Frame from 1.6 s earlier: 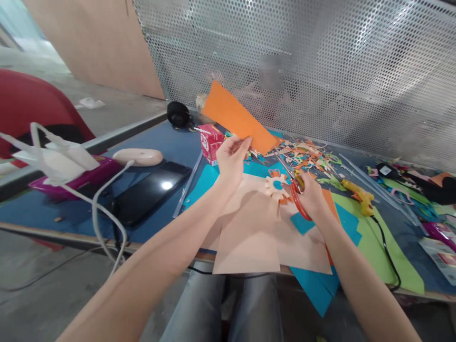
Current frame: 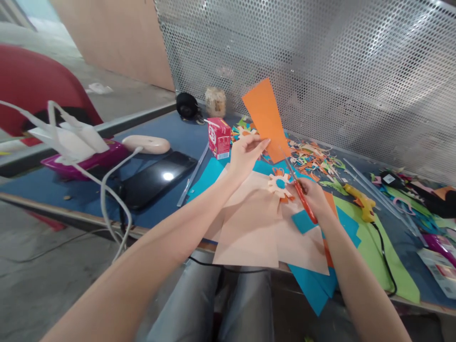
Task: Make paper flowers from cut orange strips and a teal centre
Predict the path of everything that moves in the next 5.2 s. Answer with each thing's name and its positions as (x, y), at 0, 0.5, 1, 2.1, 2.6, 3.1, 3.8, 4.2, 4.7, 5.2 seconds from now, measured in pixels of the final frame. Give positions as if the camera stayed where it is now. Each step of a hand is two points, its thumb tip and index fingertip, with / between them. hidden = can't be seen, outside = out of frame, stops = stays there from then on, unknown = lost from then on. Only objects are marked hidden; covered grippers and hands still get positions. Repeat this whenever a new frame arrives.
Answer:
orange paper sheet: (266, 119) (268, 120) (266, 120) (273, 125) (275, 130) (284, 146) (272, 136) (273, 138) (275, 141) (277, 143)
left hand: (269, 141)/(269, 143) (269, 143)/(268, 143) (268, 142)/(267, 146) (274, 147)/(270, 150) (275, 147)/(269, 153) (276, 149)/(272, 152) (267, 141)/(264, 152) (267, 142)/(265, 152) (270, 145)/(267, 155) (273, 146)/(267, 157)

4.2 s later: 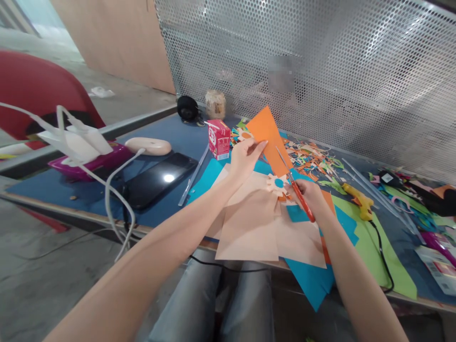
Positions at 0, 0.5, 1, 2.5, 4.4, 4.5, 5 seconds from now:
red and yellow handled scissors: (292, 180) (292, 179) (293, 178) (294, 177) (298, 176) (300, 174) (312, 171)
orange paper sheet: (271, 139) (273, 141) (275, 144) (281, 157) (286, 177) (273, 191) (244, 182)
left hand: (265, 143)/(263, 153) (268, 145)/(265, 156) (271, 147)/(266, 157) (273, 149)/(268, 158) (284, 166)/(275, 174) (273, 177)/(265, 181) (273, 175)/(281, 163)
right hand: (283, 185)/(296, 195) (282, 184)/(296, 194) (284, 184)/(294, 193) (289, 191)/(295, 192) (291, 183)/(298, 191) (291, 180)/(297, 190) (302, 171)/(306, 183)

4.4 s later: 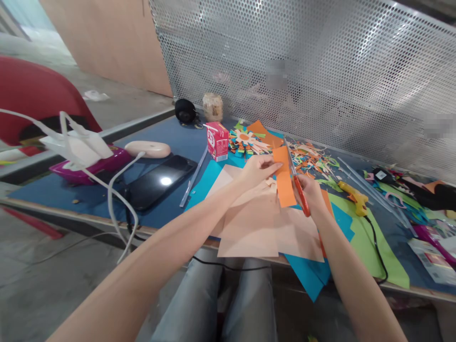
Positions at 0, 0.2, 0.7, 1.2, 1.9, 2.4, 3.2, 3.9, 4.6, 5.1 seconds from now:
red and yellow handled scissors: (295, 175) (296, 173) (308, 170) (312, 169) (303, 172) (304, 172) (294, 179) stops
orange paper sheet: (284, 176) (271, 190) (243, 183) stops
narrow orange paper strip: hidden hidden hidden (294, 164) (281, 156) (275, 154) (252, 127) (259, 133) stops
left hand: (281, 165)/(272, 174) (271, 177)/(263, 181) (271, 174)/(278, 163) (284, 158)/(287, 159) (283, 161)/(281, 154) (285, 169)/(284, 166) (265, 142)/(264, 140) (269, 147)/(268, 144) stops
right hand: (288, 182)/(296, 190) (288, 179)/(295, 189) (299, 170)/(303, 182) (301, 169)/(307, 181) (285, 180)/(291, 178) (287, 178)/(291, 178) (283, 183)/(293, 189) stops

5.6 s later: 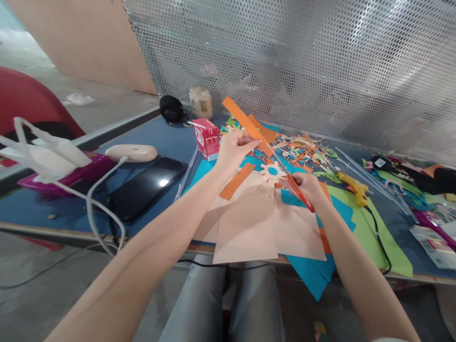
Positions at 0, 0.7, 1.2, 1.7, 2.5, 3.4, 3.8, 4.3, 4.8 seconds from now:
narrow orange paper strip: (249, 126) (249, 126) (257, 126) (257, 130) (256, 126) (259, 129) (259, 127) (261, 129) (263, 134)
left hand: (261, 142)/(261, 138) (259, 140)/(257, 139) (259, 143)/(258, 137) (261, 143)/(259, 141) (264, 145)/(260, 142) (267, 147)/(263, 145) (267, 145)/(264, 144) (272, 147)/(267, 147) (265, 139)/(263, 143)

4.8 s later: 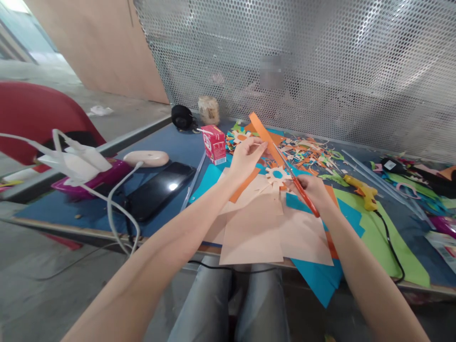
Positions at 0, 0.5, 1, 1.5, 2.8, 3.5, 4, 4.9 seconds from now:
narrow orange paper strip: (267, 139) (267, 138) (271, 142) (271, 144) (273, 148) (274, 149) stops
left hand: (269, 143)/(267, 147) (273, 147)/(270, 152) stops

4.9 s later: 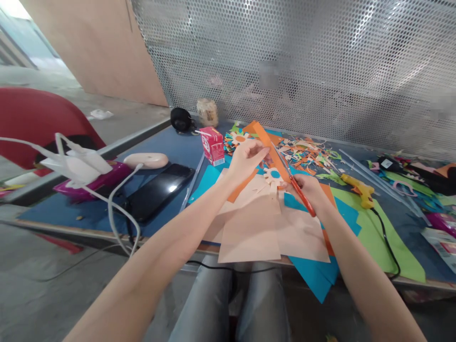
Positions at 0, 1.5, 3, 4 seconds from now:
narrow orange paper strip: (272, 151) (272, 153) (277, 158) (278, 159)
left hand: (270, 149)/(268, 154) (270, 148)/(269, 155) (277, 156)/(273, 166) (279, 160)/(274, 169)

